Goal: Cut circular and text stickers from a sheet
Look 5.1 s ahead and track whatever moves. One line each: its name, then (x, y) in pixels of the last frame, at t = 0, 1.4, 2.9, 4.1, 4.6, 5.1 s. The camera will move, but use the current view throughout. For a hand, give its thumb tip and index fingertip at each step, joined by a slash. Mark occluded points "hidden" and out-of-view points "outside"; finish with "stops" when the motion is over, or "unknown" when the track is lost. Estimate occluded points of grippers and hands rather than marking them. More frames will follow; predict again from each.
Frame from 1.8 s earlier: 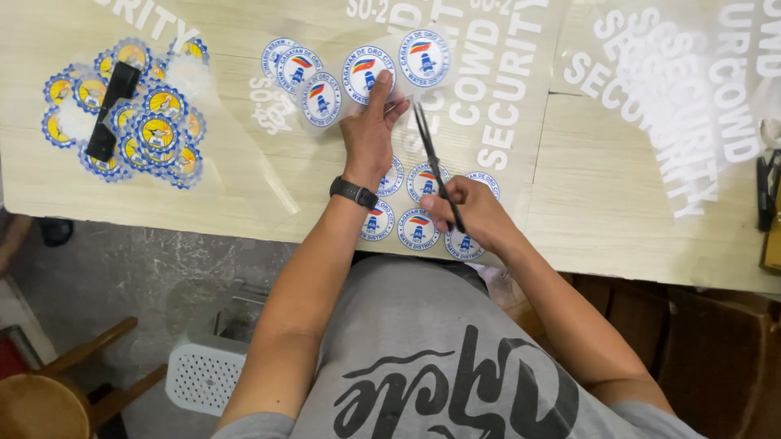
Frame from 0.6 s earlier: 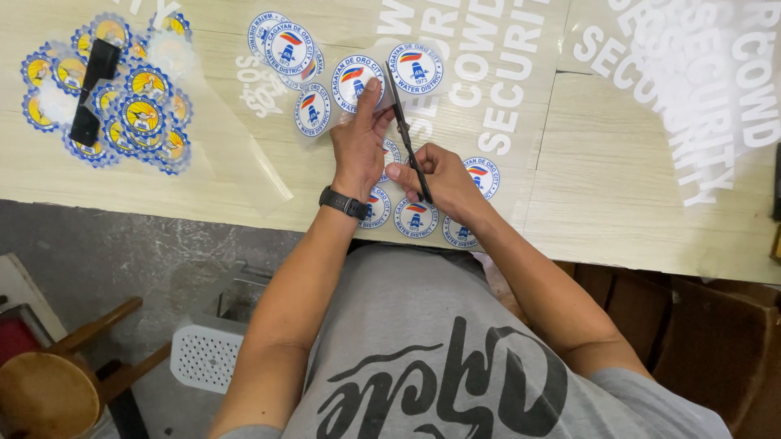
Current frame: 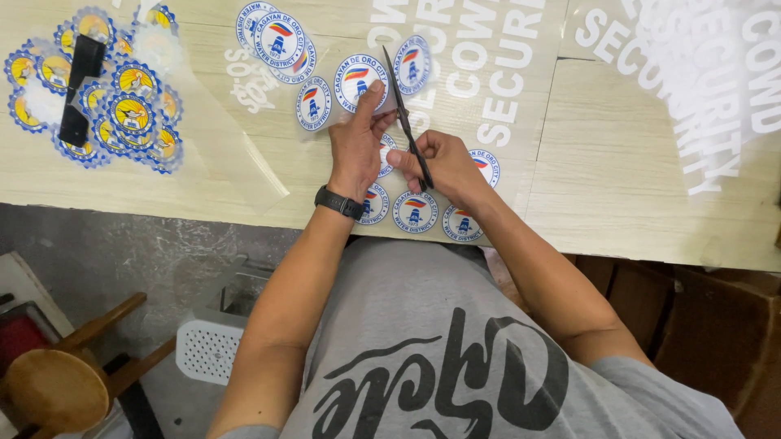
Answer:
black scissors: (406, 126) (425, 151) (391, 143) (397, 25) (385, 15) (385, 6)
clear piece with round blue logo stickers: (359, 84) (310, 115) (316, 140) (352, 140) (372, 98) (372, 89)
round blue logo sticker: (411, 66) (366, 128) (366, 128) (366, 128) (373, 96) (381, 83)
left hand: (378, 84)/(373, 81) (323, 97)/(327, 99) (340, 102)/(336, 92) (372, 116)/(362, 112) (406, 107)/(373, 64) (403, 104)/(377, 70)
right hand: (386, 156)/(417, 162) (421, 202)/(439, 188) (381, 196)/(399, 182) (387, 78)/(418, 71) (403, 62)/(414, 54) (397, 52)/(409, 48)

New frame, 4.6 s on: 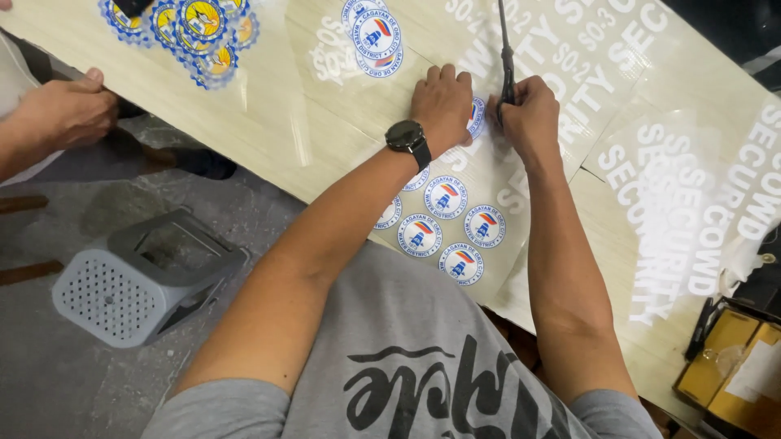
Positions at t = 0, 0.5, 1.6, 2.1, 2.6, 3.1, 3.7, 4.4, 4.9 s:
black scissors: (506, 61) (509, 55) (511, 73) (517, 90) (512, 127) (490, 127) (501, 150) (526, 243) (519, 242)
large clear printed sticker sheet: (525, 110) (525, 110) (555, 112) (546, 89) (519, 114) (518, 108) (516, 123) (519, 127) (524, 127)
clear piece with round blue logo stickers: (471, 117) (480, 112) (408, 55) stops
round blue logo sticker: (475, 116) (483, 109) (408, 61) hidden hidden hidden hidden hidden hidden
left hand: (470, 142)/(462, 94) (472, 138)/(467, 100) (458, 158)/(474, 125) (438, 144)/(411, 99) (447, 178)/(430, 142) (447, 194)/(397, 153) (474, 196)/(446, 202) (486, 209)/(453, 204) (486, 211)/(455, 206)
right hand: (499, 104)/(512, 102) (498, 94)/(510, 96) (489, 109)/(520, 111) (501, 126)/(528, 128) (491, 155)/(523, 151) (485, 168)/(514, 155) (493, 196)/(522, 185) (539, 273)/(545, 275) (529, 279)/(539, 272)

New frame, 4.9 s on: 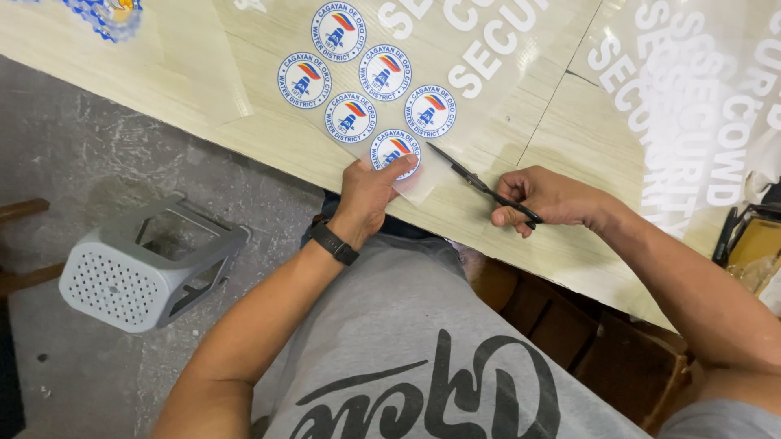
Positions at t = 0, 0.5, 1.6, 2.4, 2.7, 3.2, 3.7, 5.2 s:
black scissors: (478, 184) (468, 180) (455, 171) (443, 160) (443, 163) (431, 153) (415, 150) (388, 145)
large clear printed sticker sheet: (451, 43) (452, 46) (457, 43) (463, 35) (471, 29) (472, 31) (469, 42) (483, 50)
left hand: (426, 152)/(400, 153) (422, 156)/(399, 155) (387, 134)/(385, 147) (385, 134)/(381, 140) (364, 127)/(361, 139) (369, 123)/(364, 133) (370, 130)/(364, 137) (380, 158)/(381, 161)
right hand: (490, 224)/(504, 215) (482, 215)/(496, 206) (457, 202)/(475, 196) (430, 183)/(452, 181) (437, 192)/(455, 186) (427, 185)/(447, 179) (417, 180)/(438, 174) (388, 179)/(410, 169)

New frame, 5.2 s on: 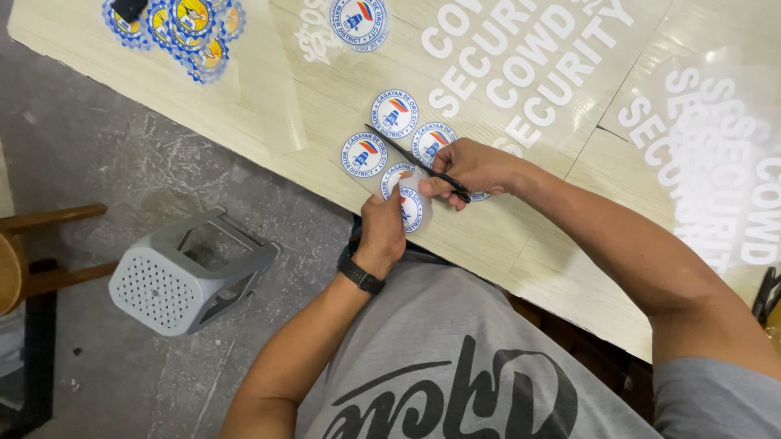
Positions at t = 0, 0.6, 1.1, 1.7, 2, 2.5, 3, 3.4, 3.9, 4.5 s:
black scissors: (417, 162) (436, 169) (474, 101) (495, 166) (485, 158) (484, 157) (483, 157) (481, 157) (481, 156) (474, 156)
large clear printed sticker sheet: (512, 79) (511, 78) (569, 135) stops
clear strip with round blue logo stickers: (400, 185) (390, 193) (380, 133) (424, 102) (443, 104) (452, 105) (449, 106) (447, 107) (444, 107) (434, 124)
round blue logo sticker: hidden hidden (385, 77) (482, 59) (514, 90) (523, 91) (518, 92) (517, 93) (512, 92) (491, 105)
left hand: (409, 173)/(410, 177) (404, 182)/(401, 191) (395, 126)/(375, 99) (442, 80)/(444, 77) (462, 89)/(462, 81) (471, 91)/(480, 67) (468, 93)/(477, 67) (465, 93)/(474, 68) (462, 93)/(471, 69) (459, 118)/(464, 84)
right hand: (415, 193)/(436, 186) (431, 195)/(455, 183) (479, 139)/(497, 105) (485, 207)/(502, 198) (469, 199)/(495, 195) (465, 194)/(487, 193) (464, 194)/(486, 193) (462, 196)/(485, 195) (461, 197)/(485, 196) (456, 202)/(485, 198)

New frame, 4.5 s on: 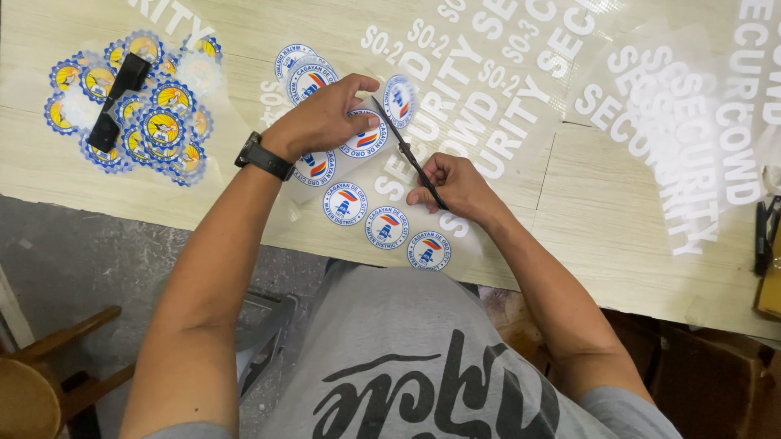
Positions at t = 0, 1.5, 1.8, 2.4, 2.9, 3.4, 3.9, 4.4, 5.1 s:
black scissors: (406, 151) (425, 105) (416, 75) (429, 85) (372, 168) (374, 161) (369, 157) (380, 152) (436, 131)
clear strip with round blue logo stickers: (360, 133) (327, 110) (327, 105) (302, 134) (292, 123) (304, 127) (314, 139) (272, 118) (238, 86)
round blue logo sticker: (398, 101) (226, 56) stops
round blue logo sticker: hidden (349, 151) (386, 122) (351, 117) (350, 83) (356, 93) (366, 113) stops
left hand: (378, 121)/(376, 88) (329, 108)/(330, 87) (326, 107)/(324, 101) (314, 129)/(310, 126) (313, 112)/(307, 105) (322, 120)/(314, 109) (333, 135)/(323, 124) (276, 100)/(265, 98) (380, 124)/(361, 98)
right hand: (404, 198)/(429, 186) (418, 169)/(437, 133) (390, 149)/(412, 108) (404, 131)/(430, 131) (366, 203)/(393, 201) (370, 204)/(389, 198) (366, 197)/(384, 192) (376, 191)/(397, 185) (418, 162)/(441, 166)

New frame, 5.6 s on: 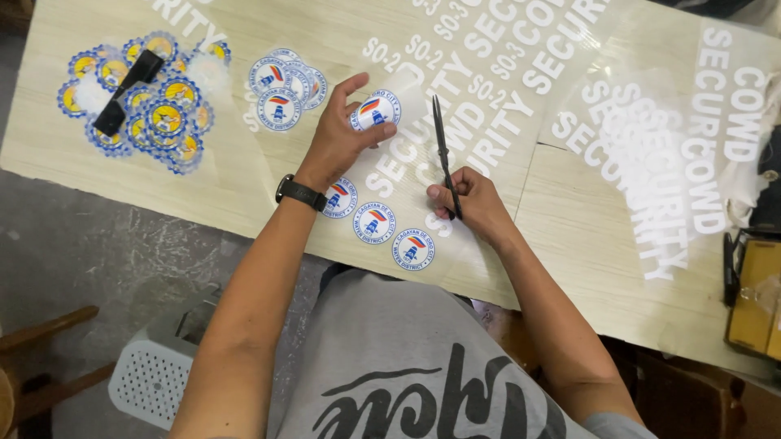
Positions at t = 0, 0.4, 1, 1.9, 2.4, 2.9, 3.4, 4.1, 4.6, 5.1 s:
black scissors: (444, 156) (448, 197) (428, 192) (422, 178) (420, 177) (417, 169) (410, 129) (443, 203) (514, 289) (487, 274)
large clear printed sticker sheet: (470, 116) (470, 116) (470, 116) (470, 116) (470, 116) (470, 116) (470, 116) (412, 181) (429, 204) (435, 201)
round blue logo sticker: (377, 113) (349, 118) (372, 133) (380, 152) (386, 159) (291, 85) (247, 106) hidden hidden hidden
left hand: (393, 131)/(366, 82) (366, 136)/(342, 89) (384, 145)/(371, 115) (391, 163)/(380, 129) (394, 172)/(384, 138) (303, 98)/(283, 70) (323, 178)/(304, 149) (414, 242)/(419, 248) (429, 254)/(418, 256) (428, 252)/(415, 256)
right hand: (428, 191)/(452, 193) (445, 234)/(468, 226) (422, 230)/(447, 223) (416, 223)/(437, 213) (411, 221)/(429, 209) (405, 206)/(439, 204) (407, 165)/(438, 150) (448, 235)/(468, 223) (524, 316)/(540, 310) (498, 306)/(513, 300)

